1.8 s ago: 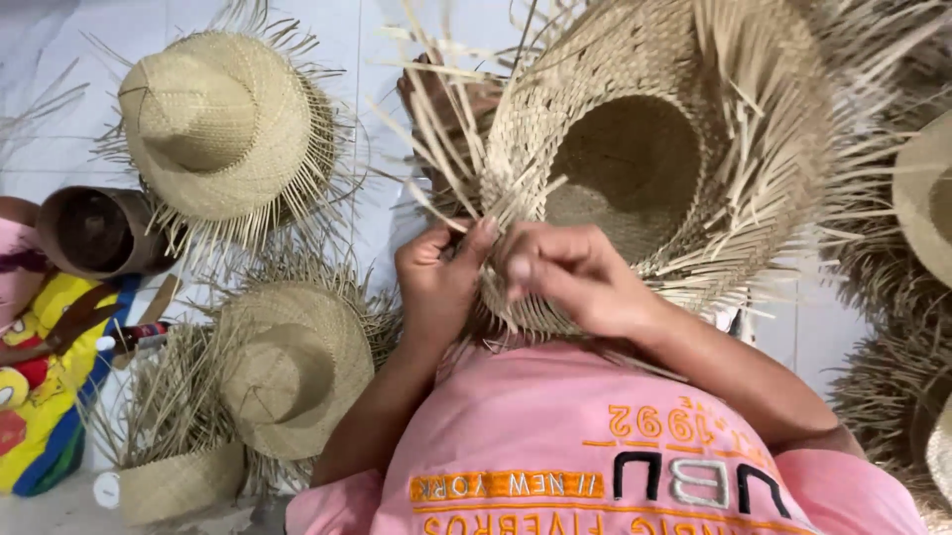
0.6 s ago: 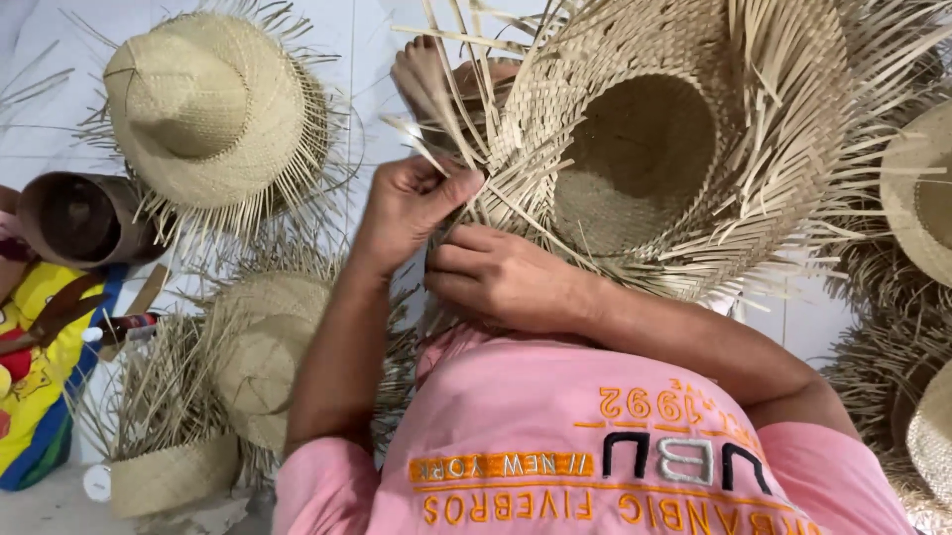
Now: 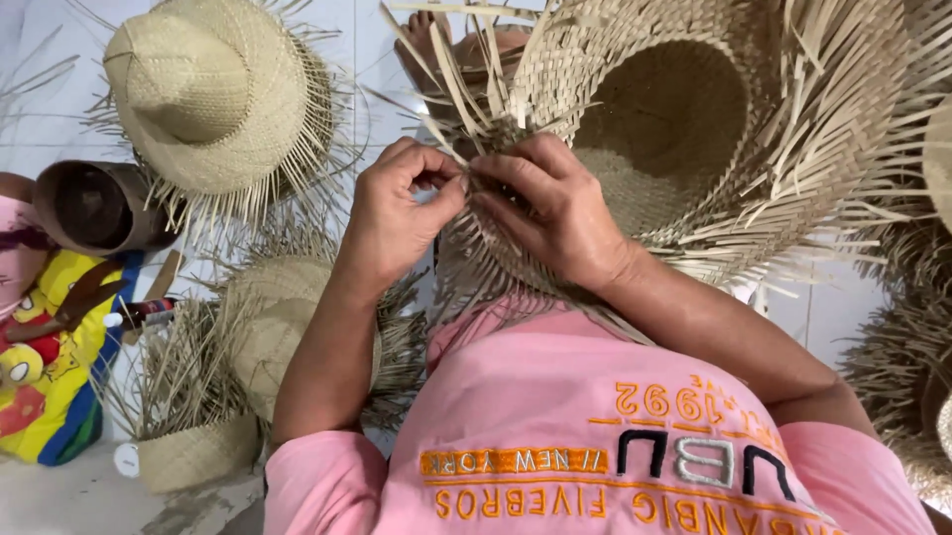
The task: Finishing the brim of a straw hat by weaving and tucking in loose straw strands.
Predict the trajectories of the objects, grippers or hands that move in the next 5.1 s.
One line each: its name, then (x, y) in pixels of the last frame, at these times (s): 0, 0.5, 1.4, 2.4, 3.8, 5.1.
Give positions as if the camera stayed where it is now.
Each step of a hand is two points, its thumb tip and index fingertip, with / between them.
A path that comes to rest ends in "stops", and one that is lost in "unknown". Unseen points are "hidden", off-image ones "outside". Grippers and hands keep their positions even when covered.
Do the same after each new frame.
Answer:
large unfinished straw hat with perforated brim: (669, 122) (687, 118) stops
left hand: (466, 184)/(461, 183) (394, 241)/(389, 245) (469, 181)/(471, 181) (484, 193)/(482, 189) (485, 185)/(489, 176) (486, 183)/(487, 181)
right hand: (480, 198)/(479, 166) (493, 189)/(487, 160) (481, 206)/(493, 197) (516, 164)/(525, 156) (510, 216)/(527, 202) (517, 214)/(504, 198)

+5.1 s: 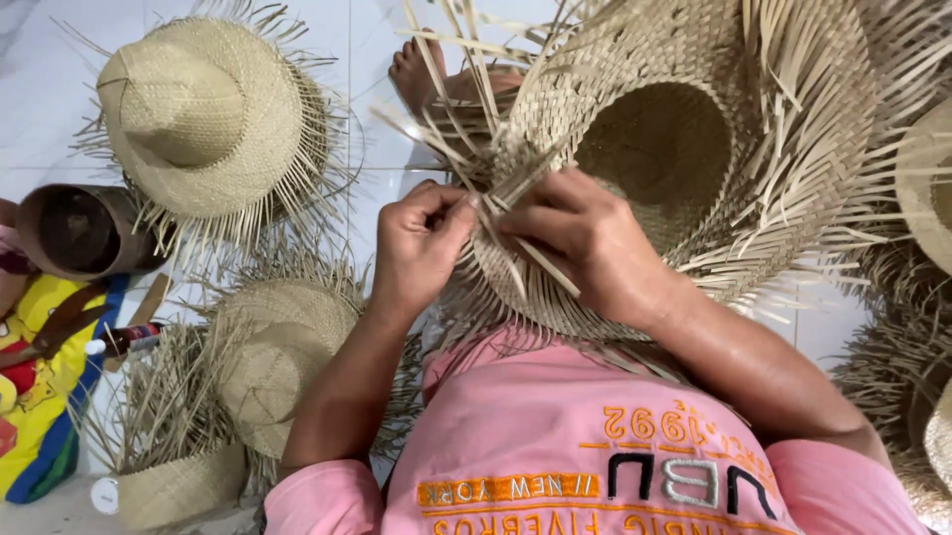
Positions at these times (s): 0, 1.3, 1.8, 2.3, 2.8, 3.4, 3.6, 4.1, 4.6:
left hand: (479, 209)/(480, 207) (503, 206)/(491, 197) (491, 205)/(486, 182) (495, 198)/(471, 160) (496, 192)/(482, 178) (498, 187)/(497, 206) (492, 180)/(483, 211) (465, 205)/(460, 203) (427, 242)/(423, 248)
right hand: (509, 240)/(497, 224) (526, 165)/(499, 164) (518, 202)/(500, 171) (515, 180)/(507, 157) (545, 231)/(536, 224) (523, 284)/(529, 289) (478, 237)/(483, 227) (479, 205)/(494, 199) (483, 194)/(509, 197)

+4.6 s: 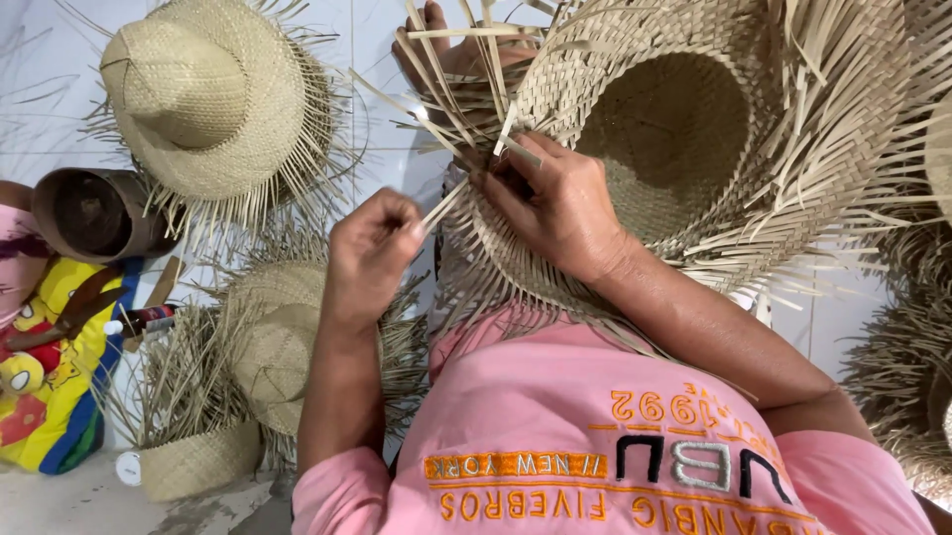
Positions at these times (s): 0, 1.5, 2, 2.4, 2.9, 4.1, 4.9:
large unfinished straw hat with perforated brim: (677, 131) (663, 132) (663, 133) (671, 131) (663, 127) (674, 138) (658, 131)
left hand: (425, 229)/(420, 236) (370, 292)/(362, 304) (463, 209)/(456, 213) (330, 293)/(318, 282) (508, 184)/(488, 203) (477, 199)/(472, 195) (454, 196)/(468, 198)
right hand: (479, 178)/(506, 181) (479, 183)/(494, 181) (482, 186)/(496, 186) (484, 192)/(498, 190) (491, 241)/(502, 236) (419, 286)/(416, 278) (468, 224)/(489, 211)

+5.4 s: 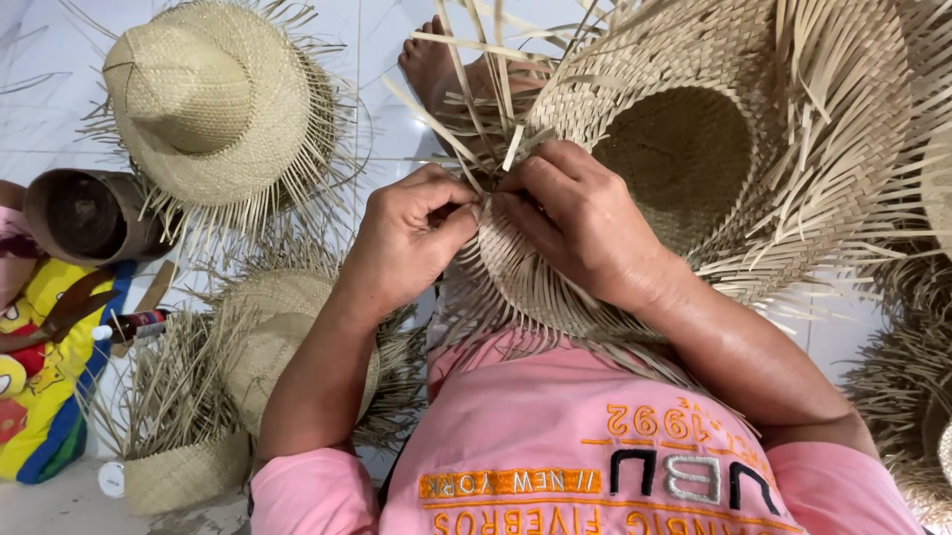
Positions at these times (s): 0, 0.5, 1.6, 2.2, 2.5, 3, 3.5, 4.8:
large unfinished straw hat with perforated brim: (681, 156) (681, 158) (673, 160) (665, 154) (666, 148) (661, 153) (645, 155) (652, 153)
left hand: (475, 209)/(486, 211) (473, 213)/(478, 201) (484, 203)/(494, 202) (492, 206)/(491, 204) (487, 203)/(488, 187) (481, 197)/(486, 195) (485, 193)/(490, 195) (477, 178)/(474, 179)
right hand: (503, 196)/(509, 190) (616, 116)/(616, 122) (504, 237)/(520, 219) (520, 198)/(508, 208) (543, 221)/(539, 209) (509, 225)/(505, 214) (502, 210)/(514, 212) (492, 179)/(488, 164)

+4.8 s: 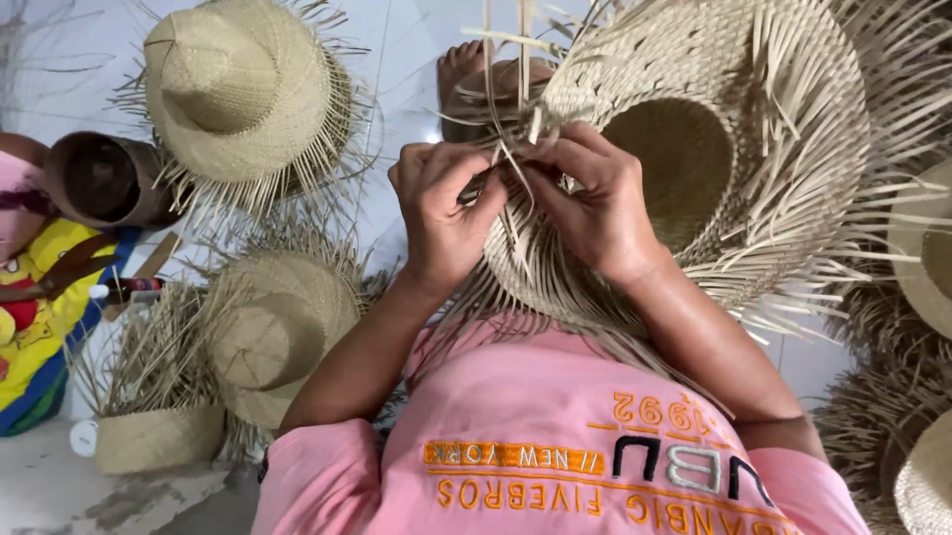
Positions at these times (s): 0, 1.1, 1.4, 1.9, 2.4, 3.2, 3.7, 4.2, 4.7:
left hand: (503, 169)/(502, 168) (513, 164)/(511, 176) (498, 170)/(496, 182) (491, 202)/(489, 196) (356, 274)/(351, 299) (525, 179)/(508, 168) (524, 174)/(526, 166) (501, 166)/(494, 187) (488, 176)/(485, 171)
right hand: (522, 169)/(520, 153) (553, 261)/(552, 274) (496, 220)/(494, 210) (505, 199)/(505, 181) (506, 196)/(505, 179) (520, 217)/(516, 205) (528, 193)/(530, 153) (476, 264)/(466, 257) (501, 183)/(503, 166)

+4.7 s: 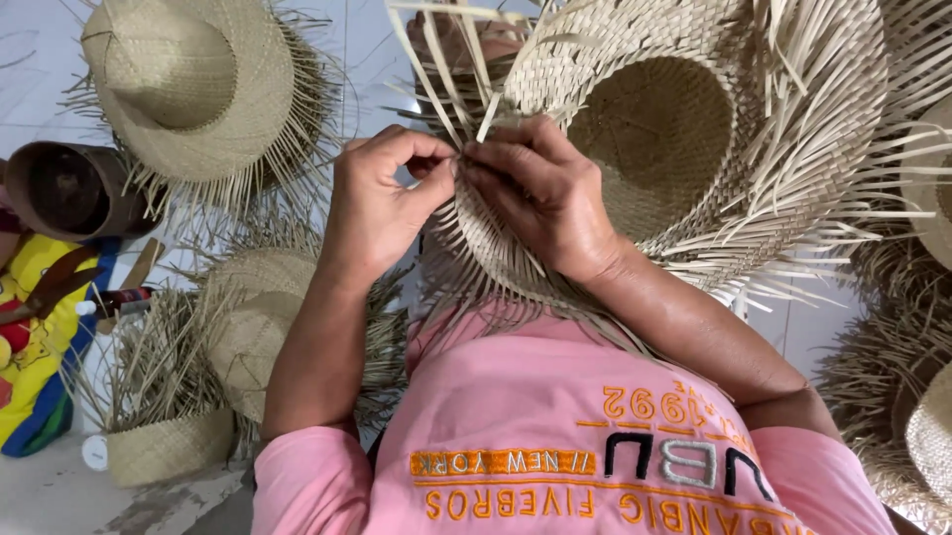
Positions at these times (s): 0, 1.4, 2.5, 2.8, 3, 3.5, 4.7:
left hand: (460, 165)/(456, 159) (461, 163)/(466, 170) (461, 179)/(469, 166) (458, 177)/(465, 167) (461, 181)/(466, 174) (463, 171)/(465, 177) (472, 178)/(484, 165)
right hand: (472, 173)/(472, 153) (478, 184)/(489, 188) (473, 196)/(489, 187) (490, 176)/(490, 160) (493, 169)/(485, 146) (545, 127)/(558, 131) (488, 207)/(479, 196)

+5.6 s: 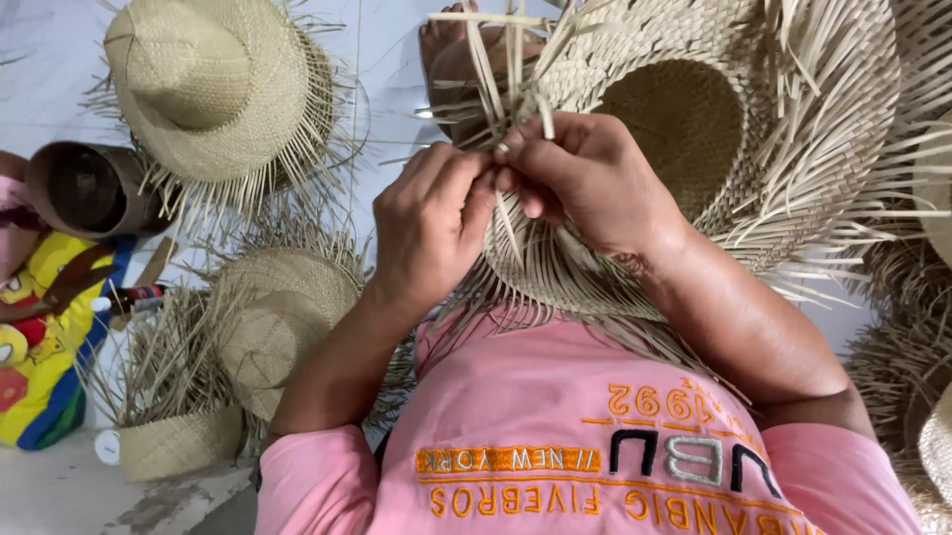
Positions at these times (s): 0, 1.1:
left hand: (487, 171)/(491, 167) (476, 150)/(484, 161)
right hand: (508, 145)/(507, 171) (525, 222)/(526, 228)

